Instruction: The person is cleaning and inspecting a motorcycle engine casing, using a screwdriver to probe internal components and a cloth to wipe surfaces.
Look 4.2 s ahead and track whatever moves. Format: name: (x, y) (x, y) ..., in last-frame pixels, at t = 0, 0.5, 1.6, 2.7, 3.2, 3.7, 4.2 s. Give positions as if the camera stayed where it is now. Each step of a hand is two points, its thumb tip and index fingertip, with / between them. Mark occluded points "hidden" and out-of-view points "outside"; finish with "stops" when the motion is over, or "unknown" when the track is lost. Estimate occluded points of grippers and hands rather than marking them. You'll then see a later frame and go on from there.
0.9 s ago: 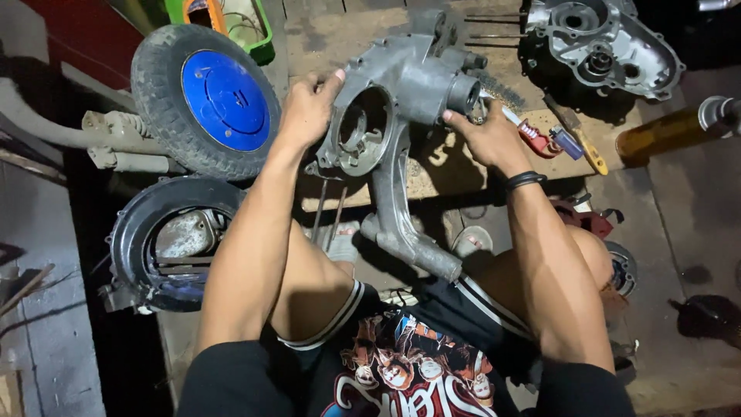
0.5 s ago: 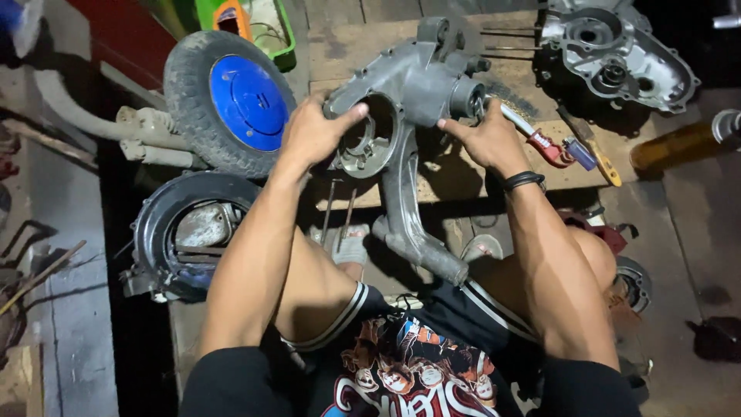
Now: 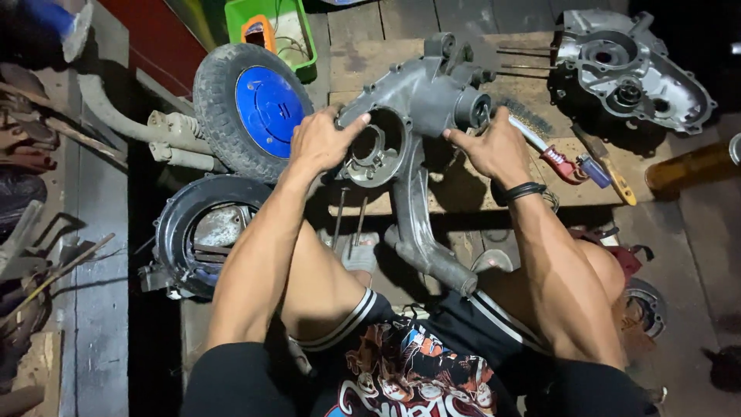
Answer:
grey engine casing with swingarm: (413, 141) (418, 114) (411, 114) (413, 120) (413, 121) (410, 113) (410, 113)
left hand: (364, 117)/(343, 112) (360, 87)/(342, 95) (355, 79)/(343, 95) (410, 86)/(397, 72) (415, 115)/(408, 99) (342, 122)/(335, 134) (346, 151)/(334, 135)
right hand: (443, 136)/(485, 121) (448, 82)/(486, 71) (422, 68)/(466, 54) (529, 103)/(538, 111) (509, 115)/(518, 112) (501, 118)/(508, 110) (489, 124)/(489, 111)

